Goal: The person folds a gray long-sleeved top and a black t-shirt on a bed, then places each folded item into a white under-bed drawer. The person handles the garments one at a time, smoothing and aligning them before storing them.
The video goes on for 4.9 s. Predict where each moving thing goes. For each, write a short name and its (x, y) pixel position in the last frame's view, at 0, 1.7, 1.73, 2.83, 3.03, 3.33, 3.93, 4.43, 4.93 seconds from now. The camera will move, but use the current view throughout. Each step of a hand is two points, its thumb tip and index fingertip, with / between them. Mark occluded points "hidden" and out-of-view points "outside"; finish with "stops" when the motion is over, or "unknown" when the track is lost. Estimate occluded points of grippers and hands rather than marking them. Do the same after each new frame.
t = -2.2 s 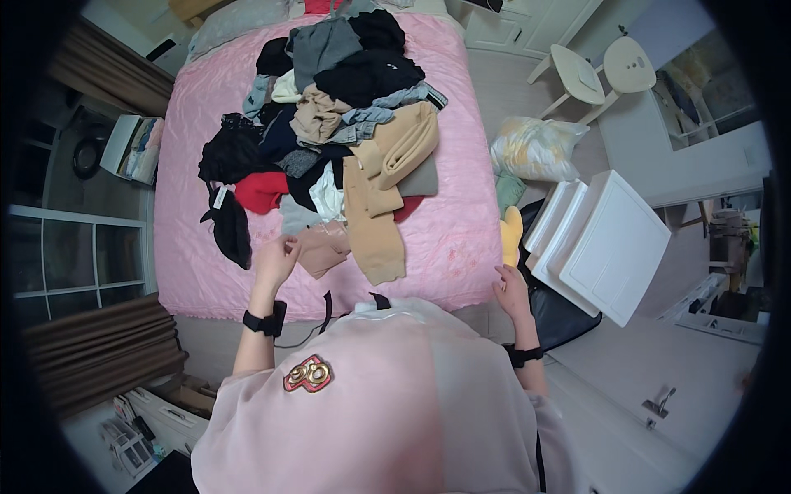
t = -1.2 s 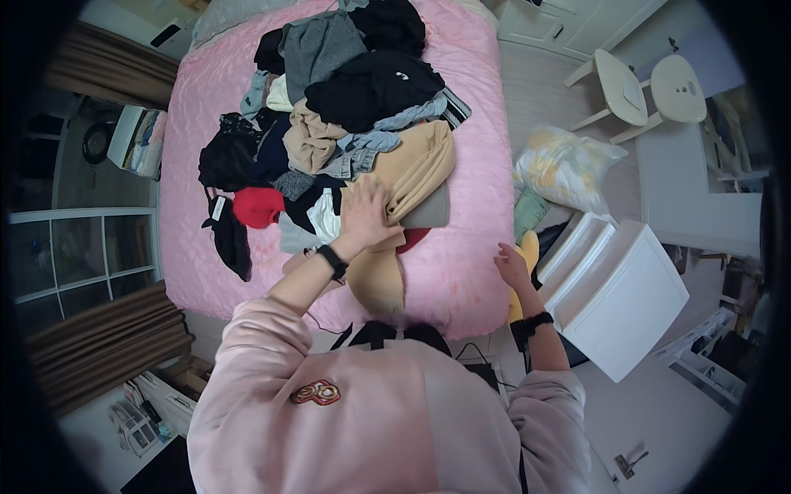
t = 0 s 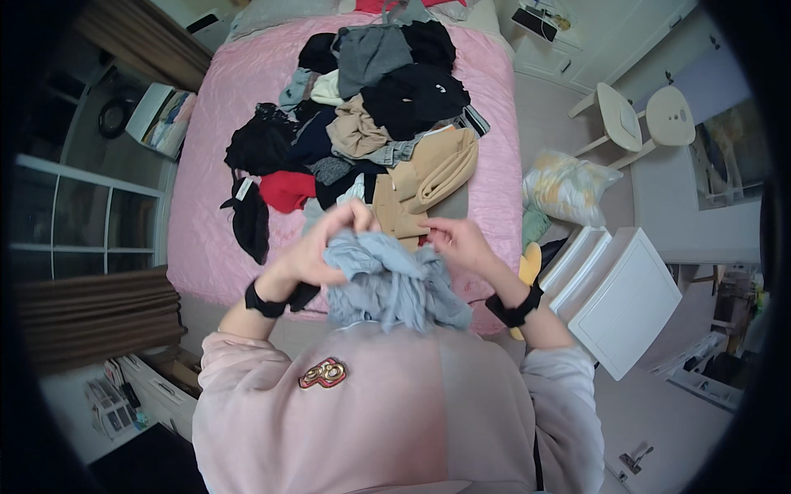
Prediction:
gray long-sleeved top with lace collar: (388, 279) (251, 430) (246, 431) (151, 341) (132, 330) (110, 316) (71, 289) (77, 267) (79, 242)
right hand: (433, 245)/(427, 225) (320, 324)/(305, 301) (314, 331)/(295, 303) (112, 330)/(108, 316) (133, 312)/(129, 293) (117, 291)/(131, 281) (90, 260)/(85, 244) (95, 251)/(96, 247) (83, 202)/(82, 197)

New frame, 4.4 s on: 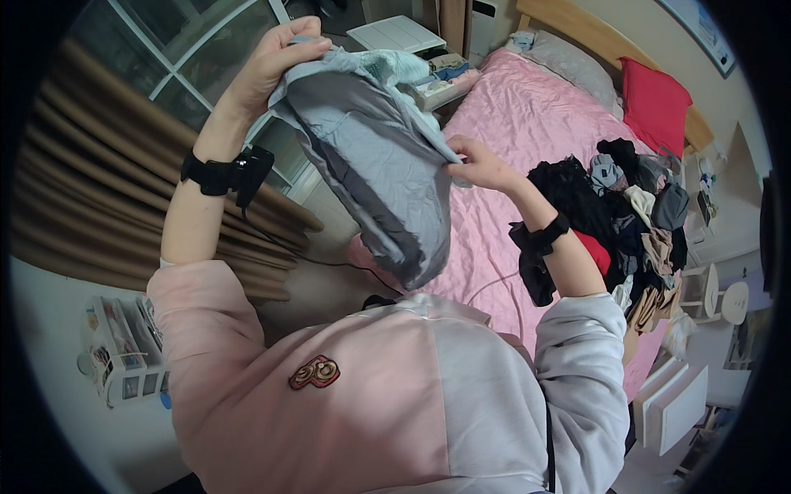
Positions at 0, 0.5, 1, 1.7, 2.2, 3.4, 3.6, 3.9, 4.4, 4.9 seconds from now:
gray long-sleeved top with lace collar: (377, 154) (360, 105) (397, 77) (458, 121) (436, 120) (402, 121) (405, 128) (414, 120) (397, 110) (423, 96)
left hand: (334, 48)/(303, 52) (311, 29)/(290, 34) (348, 6)/outside (455, 64)/(467, 53) (389, 55)/(398, 43) (343, 54)/(337, 44) (349, 52)/(357, 46) (364, 53)/(371, 37) (356, 35)/(373, 16) (363, 15)/(366, 9)
right hand: (445, 170)/(440, 163) (504, 87)/(504, 77) (568, 18)/(569, 5) (496, 122)/(510, 95) (547, 128)/(553, 128) (501, 98)/(506, 79) (527, 141)/(532, 113) (538, 106)/(545, 97) (512, 118)/(490, 67) (549, 73)/(547, 63)

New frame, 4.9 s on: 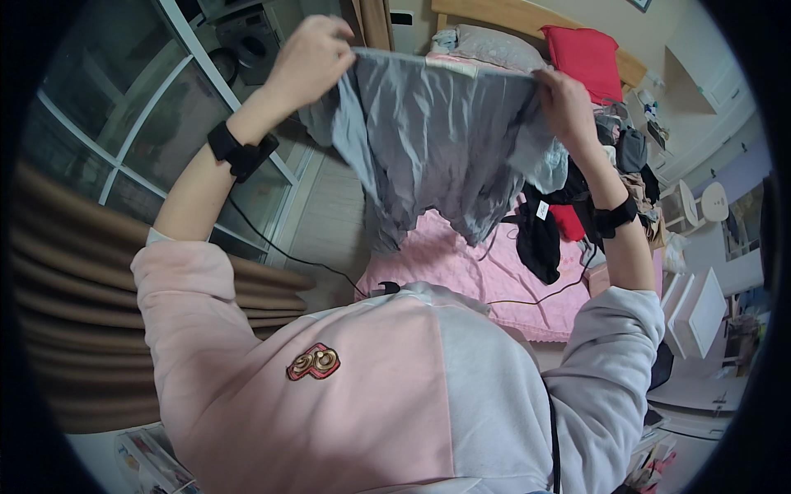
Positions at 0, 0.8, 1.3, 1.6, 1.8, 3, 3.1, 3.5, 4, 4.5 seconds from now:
gray long-sleeved top with lace collar: (433, 136) (443, 132) (447, 120) (447, 137) (442, 144) (308, 119) (321, 107) (434, 90) (471, 124) (466, 146)
left hand: (349, 57)/(348, 49) (396, 49)/(394, 45) (403, 16)/(400, 12) (402, 69)/(394, 55) (365, 83)/(369, 75) (291, 83)/(294, 75) (305, 69)/(307, 62) (447, 51)/(440, 44) (440, 125)/(445, 112) (416, 143)/(422, 138)
right hand: (542, 87)/(537, 77) (522, 79)/(520, 79) (537, 72)/(533, 61) (541, 106)/(537, 96) (528, 107)/(526, 103) (396, 140)/(407, 131) (415, 121)/(425, 112) (504, 77)/(507, 81) (473, 158)/(491, 157) (457, 194)/(463, 201)

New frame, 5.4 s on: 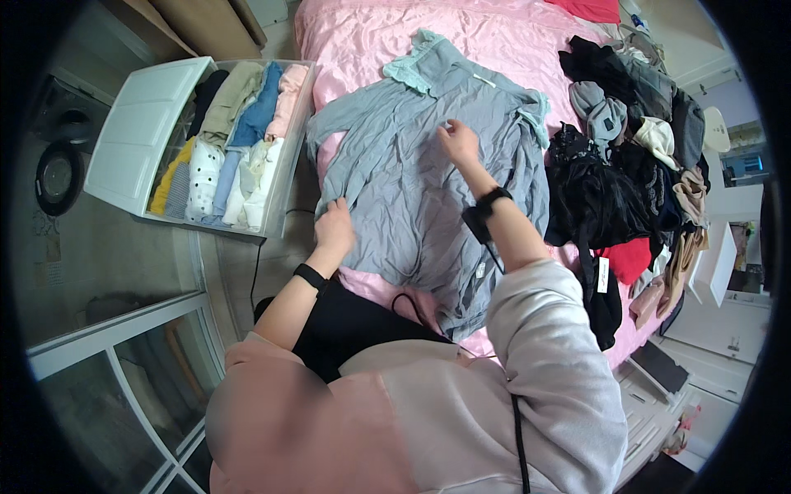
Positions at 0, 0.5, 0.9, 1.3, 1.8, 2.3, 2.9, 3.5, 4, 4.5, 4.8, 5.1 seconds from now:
gray long-sleeved top with lace collar: (426, 179) (420, 163) (436, 171) (438, 178) (449, 189) (455, 198) (449, 189) (442, 179) (434, 171) (434, 185) (434, 186) (437, 195)
left hand: (349, 225)/(340, 204) (351, 220)/(343, 226) (447, 263)/(442, 253) (443, 301)/(449, 282) (337, 242)/(342, 217) (448, 298)/(445, 262) (441, 269)/(427, 255) (459, 304)/(443, 293) (436, 301)/(419, 284) (445, 253)/(432, 231) (425, 230)/(426, 230) (410, 244)/(396, 239)
right hand: (437, 129)/(450, 122) (441, 94)/(446, 98) (490, 88)/(492, 91) (490, 111)/(492, 109) (464, 278)/(479, 246) (468, 279)/(472, 261) (494, 211)/(497, 198) (526, 116)/(522, 112) (485, 87)/(485, 72) (496, 243)/(525, 215) (470, 260)/(484, 251) (479, 307)/(487, 311)

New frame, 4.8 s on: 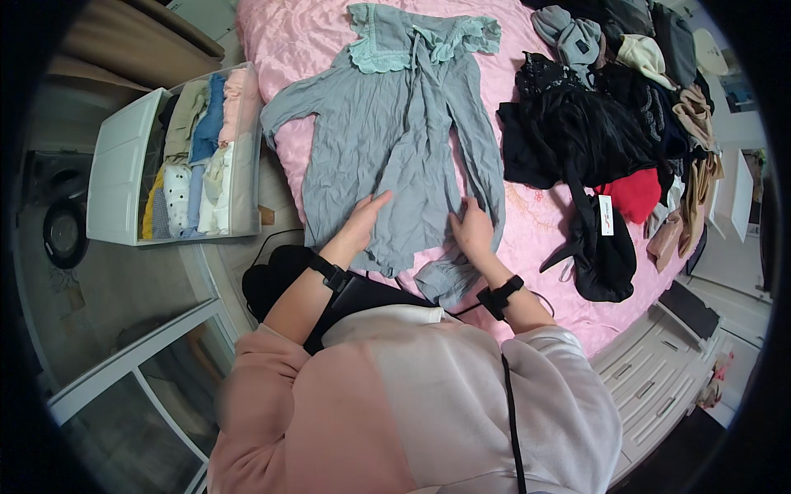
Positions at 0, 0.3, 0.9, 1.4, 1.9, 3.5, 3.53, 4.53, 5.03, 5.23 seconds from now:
gray long-sleeved top with lace collar: (393, 148) (402, 157) (393, 148) (394, 152) (404, 156) (387, 148) (388, 147) (391, 151) (401, 161) (405, 159)
left hand: (389, 196)/(395, 196) (384, 213)/(371, 211) (381, 219)/(378, 203) (384, 228)/(404, 227) (365, 227)/(385, 226) (327, 234)/(316, 227) (327, 238)/(318, 229) (265, 151)/(256, 142) (400, 282)/(411, 249) (388, 264)/(376, 232)
right hand: (449, 219)/(464, 206) (470, 267)/(480, 270) (372, 275)/(357, 242) (439, 259)/(441, 223) (468, 268)/(477, 258) (307, 97)/(301, 90) (310, 97)/(303, 92) (388, 83)/(389, 78) (425, 98)/(430, 86) (391, 170)/(416, 139)

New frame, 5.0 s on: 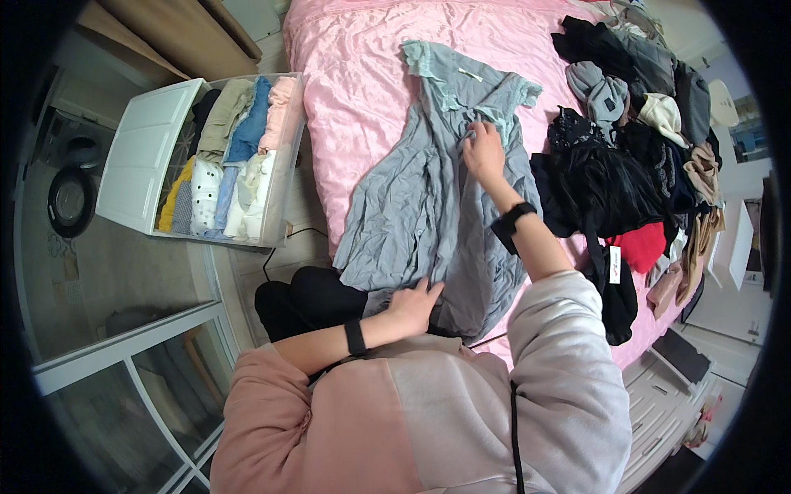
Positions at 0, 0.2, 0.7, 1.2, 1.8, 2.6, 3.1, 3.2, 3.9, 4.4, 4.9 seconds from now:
gray long-sleeved top with lace collar: (439, 198) (441, 196) (438, 200) (447, 193) (445, 199) (430, 195) (430, 190) (434, 188) (440, 177) (428, 204) (440, 210)
left hand: (424, 313)/(437, 282) (414, 294)/(405, 262) (396, 303)/(359, 262) (389, 293)/(407, 253) (387, 283)/(382, 254) (406, 260)/(394, 254) (420, 321)/(429, 281) (410, 317)/(420, 281) (415, 133)/(403, 116) (396, 143)/(391, 128) (438, 101)/(441, 101)
right hand: (467, 140)/(472, 129) (426, 204)/(452, 177) (446, 191)/(456, 179) (451, 299)/(473, 263) (503, 279)/(526, 260) (470, 229)/(497, 202) (477, 139)/(489, 138) (490, 123)/(498, 121) (506, 76)/(505, 71) (499, 204)/(482, 183) (497, 181)/(490, 174)

